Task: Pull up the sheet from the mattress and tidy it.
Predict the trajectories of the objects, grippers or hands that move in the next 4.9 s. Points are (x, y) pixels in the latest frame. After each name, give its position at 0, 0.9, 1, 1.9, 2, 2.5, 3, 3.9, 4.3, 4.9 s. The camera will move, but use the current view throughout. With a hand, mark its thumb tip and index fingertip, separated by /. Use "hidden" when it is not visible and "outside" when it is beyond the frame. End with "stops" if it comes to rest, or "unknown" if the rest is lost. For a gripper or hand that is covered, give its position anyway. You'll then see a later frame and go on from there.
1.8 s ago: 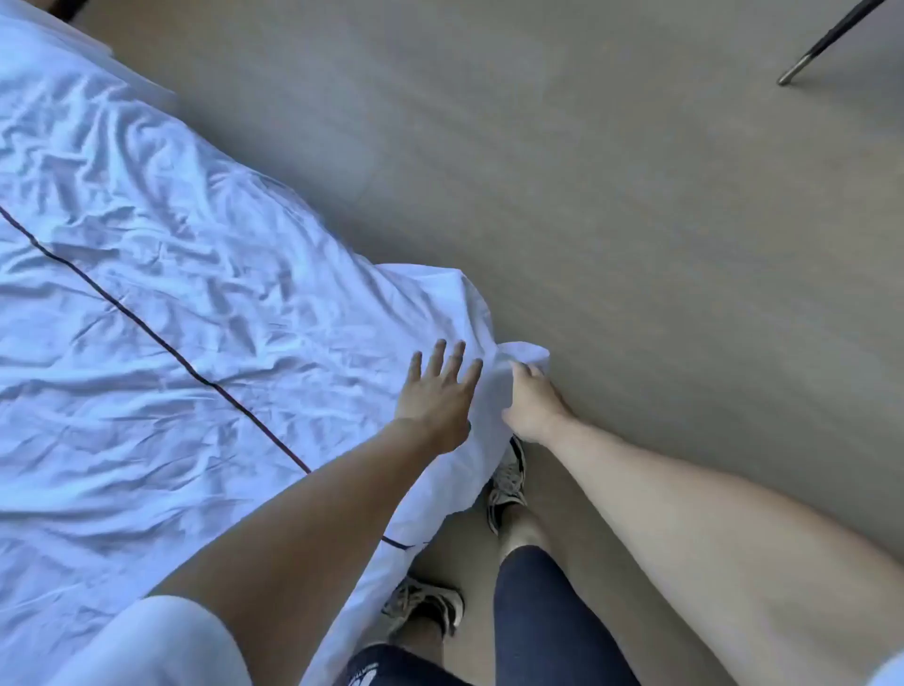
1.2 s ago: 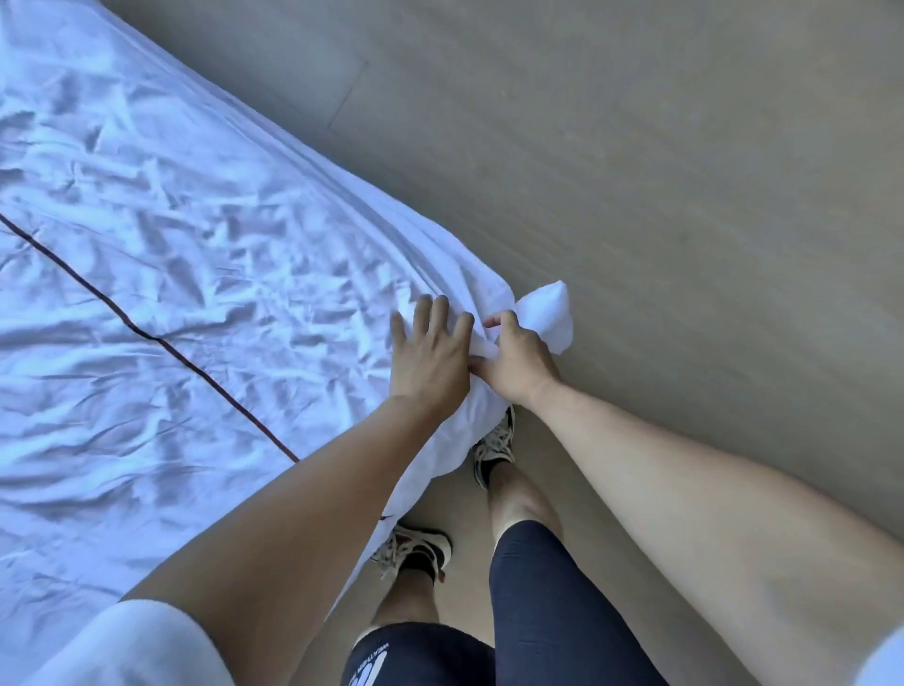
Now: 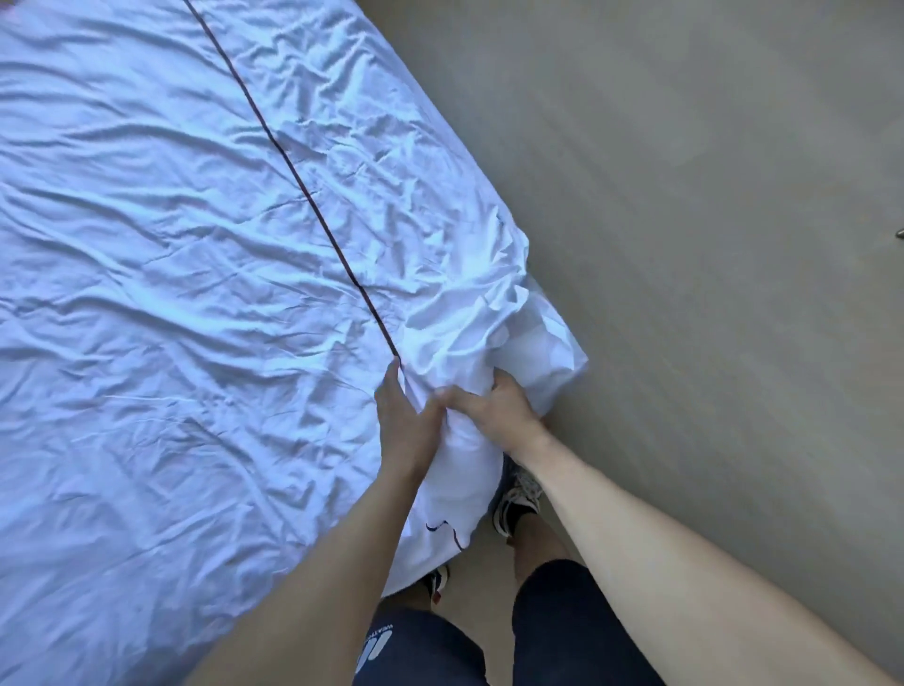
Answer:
white duvet with a thin dark stripe: (212, 269) outside outside outside outside outside outside outside outside outside
left hand: (439, 387)/(414, 365) (201, 524)/(180, 528) (188, 523)/(175, 530) outside outside outside outside outside outside outside
right hand: (433, 393)/(440, 384) (149, 656)/(154, 603) (126, 664)/(138, 609) outside outside outside outside outside (69, 593)/(78, 546) (108, 439)/(154, 410)

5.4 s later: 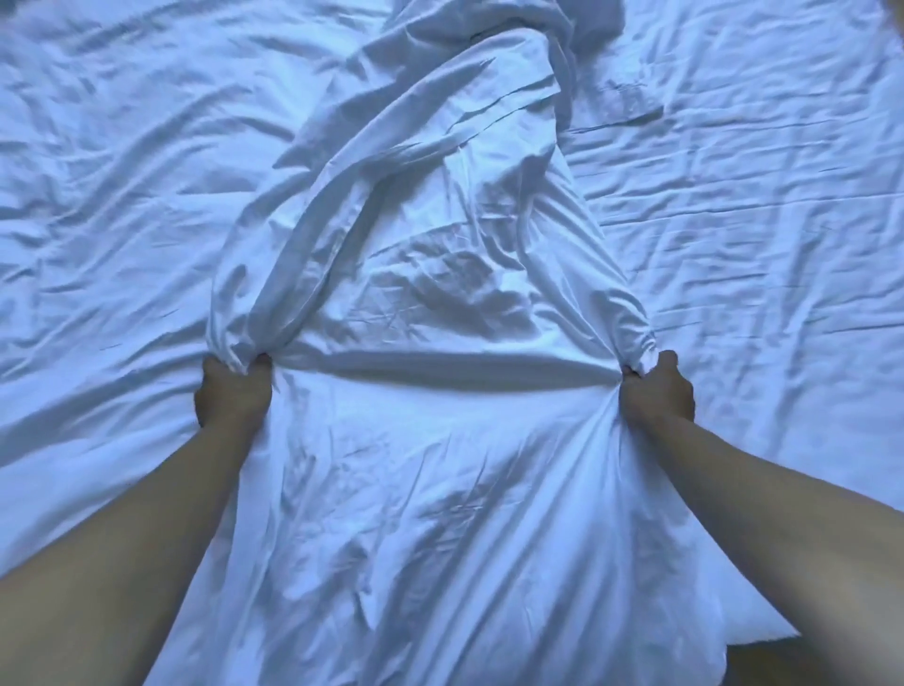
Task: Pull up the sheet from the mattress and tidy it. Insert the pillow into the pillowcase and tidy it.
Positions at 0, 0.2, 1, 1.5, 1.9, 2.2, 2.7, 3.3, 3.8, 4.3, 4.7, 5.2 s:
white duvet with a thin dark stripe: (410, 339) (401, 331) (364, 347) (318, 212) (414, 97) (448, 89) outside (404, 48) (409, 99) (402, 24) (399, 23) outside
left hand: (265, 353)/(231, 364) (278, 347)/(237, 367) (287, 421)/(247, 430) (314, 197)/(270, 147) (451, 118)/(418, 23) (419, 64)/(421, 32) outside outside (364, 11)/outside outside outside outside
right hand: (626, 374)/(648, 374) (604, 337)/(624, 304) (485, 392)/(519, 333) (448, 180)/(491, 167) (556, 27)/(545, 104) outside/(534, 59) outside outside outside outside outside outside

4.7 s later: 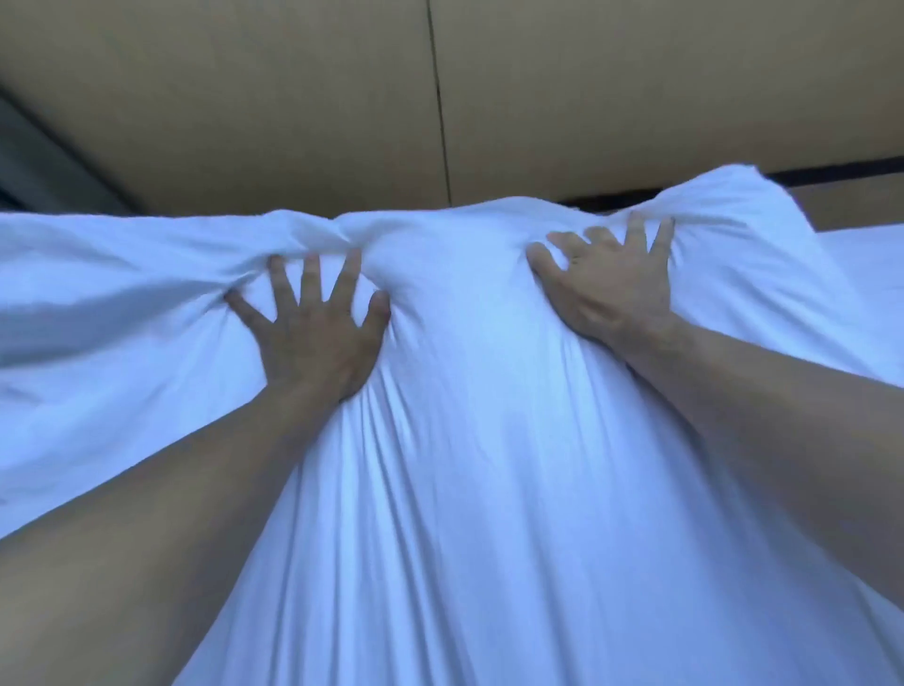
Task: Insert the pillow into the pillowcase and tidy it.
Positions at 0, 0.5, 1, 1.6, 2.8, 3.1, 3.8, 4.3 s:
white duvet with a thin dark stripe: (466, 481) (473, 489) (468, 515) (390, 528) (493, 542) (433, 611) outside outside
left hand: (378, 294)/(354, 260) (367, 281)/(359, 314) (338, 285)/(321, 278) (212, 329)/(194, 293) (432, 468)/(405, 396) outside outside unknown
right hand: (543, 249)/(560, 252) (512, 236)/(514, 256) (408, 315)/(408, 274) (408, 310)/(412, 269) (668, 421)/(704, 346) outside/(756, 666) outside unknown

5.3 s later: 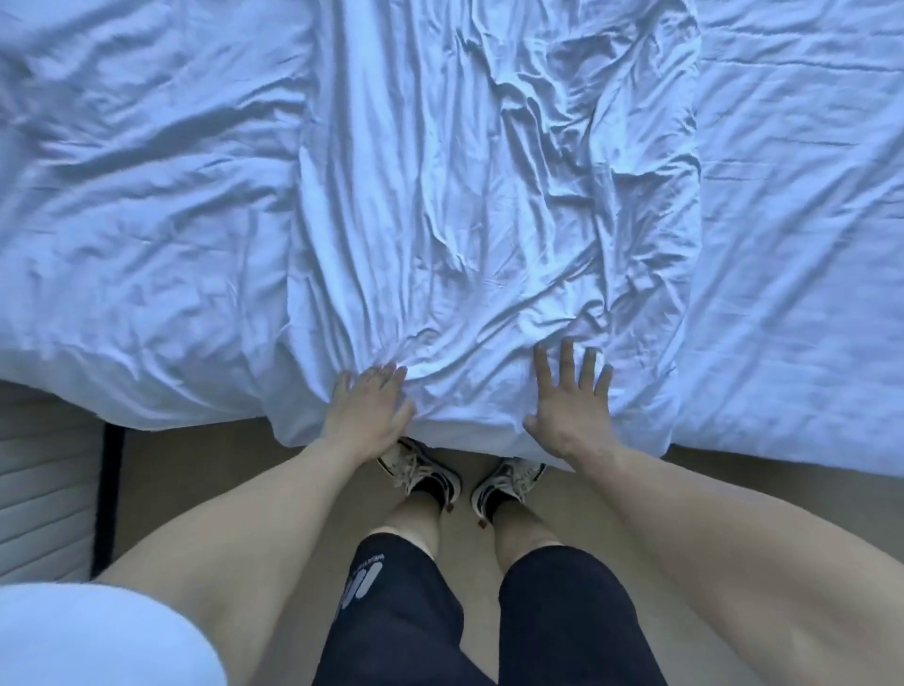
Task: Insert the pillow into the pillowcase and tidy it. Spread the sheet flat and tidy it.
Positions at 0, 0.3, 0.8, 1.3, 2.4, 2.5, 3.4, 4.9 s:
white duvet with a thin dark stripe: (395, 198) (395, 198) (395, 198) (65, 163) (22, 130) (90, 137) (414, 185) (491, 160)
left hand: (409, 393)/(399, 361) (328, 381)/(314, 361) (49, 367)/(37, 360) outside (7, 312)/(11, 324) (62, 326)/(67, 336) (390, 434)/(389, 442) (462, 326)/(431, 274)
right hand: (527, 408)/(543, 344) (392, 388)/(391, 325) (114, 369)/(103, 307) (23, 341)/outside outside outside/(28, 261) (386, 365)/(384, 377) (551, 290)/(548, 244)

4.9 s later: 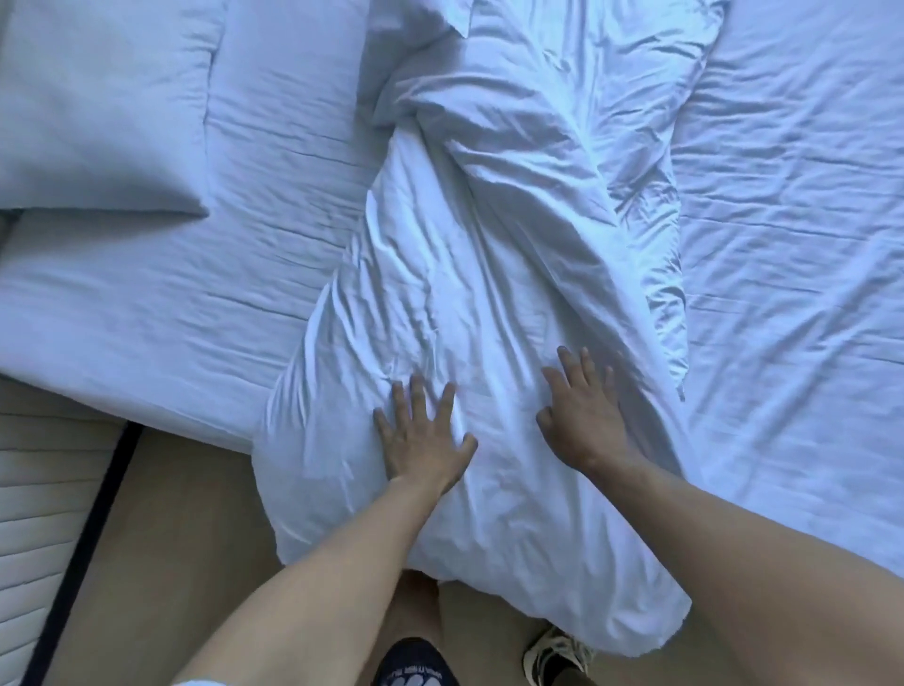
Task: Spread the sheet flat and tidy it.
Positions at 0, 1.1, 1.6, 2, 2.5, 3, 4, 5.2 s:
white duvet with a thin dark stripe: (501, 283) (509, 78) (505, 91) (528, 88) (525, 60) outside (574, 21) (568, 9)
left hand: (466, 422)/(442, 372) (482, 94)/(465, 77) (482, 115)/(462, 118) (479, 117)/(453, 120) (458, 40)/(458, 40) outside (559, 21)/outside outside
right hand: (549, 397)/(548, 355) (514, 90)/(517, 49) (506, 113)/(513, 73) (516, 92)/(523, 55) (541, 64)/(533, 68) outside outside outside

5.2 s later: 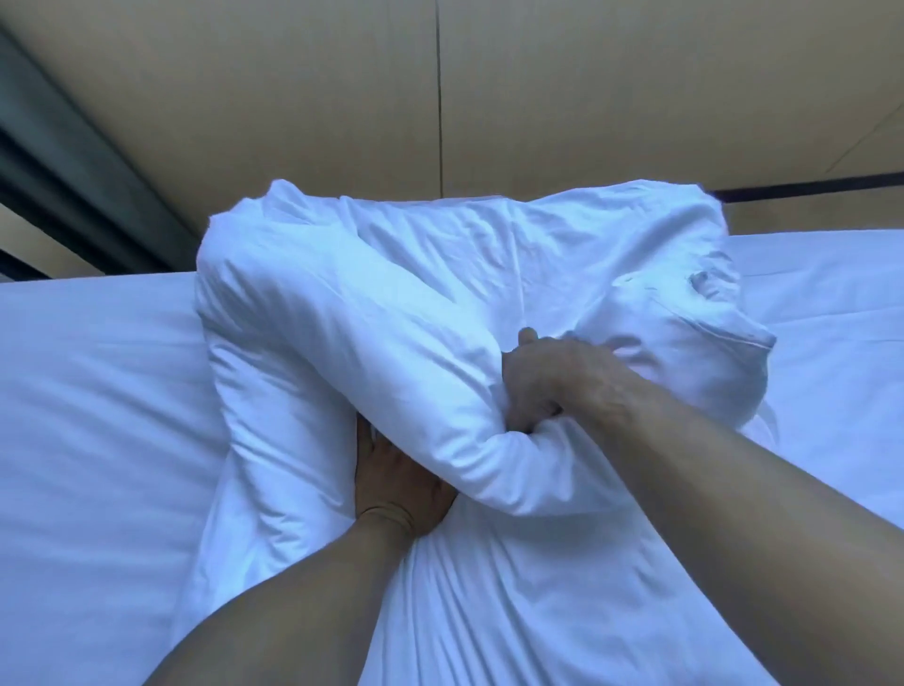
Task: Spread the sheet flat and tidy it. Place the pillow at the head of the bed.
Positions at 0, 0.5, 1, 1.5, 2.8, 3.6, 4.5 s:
white duvet with a thin dark stripe: (480, 481) (496, 451) (487, 447) (505, 474) (471, 472) outside outside
left hand: (456, 433)/(422, 378) (454, 456)/(433, 389) (448, 448)/(434, 388) (448, 442)/(432, 385) (397, 364)/(361, 307) outside outside
right hand: (512, 427)/(511, 369) (648, 188)/(648, 107) (557, 310)/(571, 273) (642, 390)/(708, 400) (532, 329)/(550, 280) outside outside

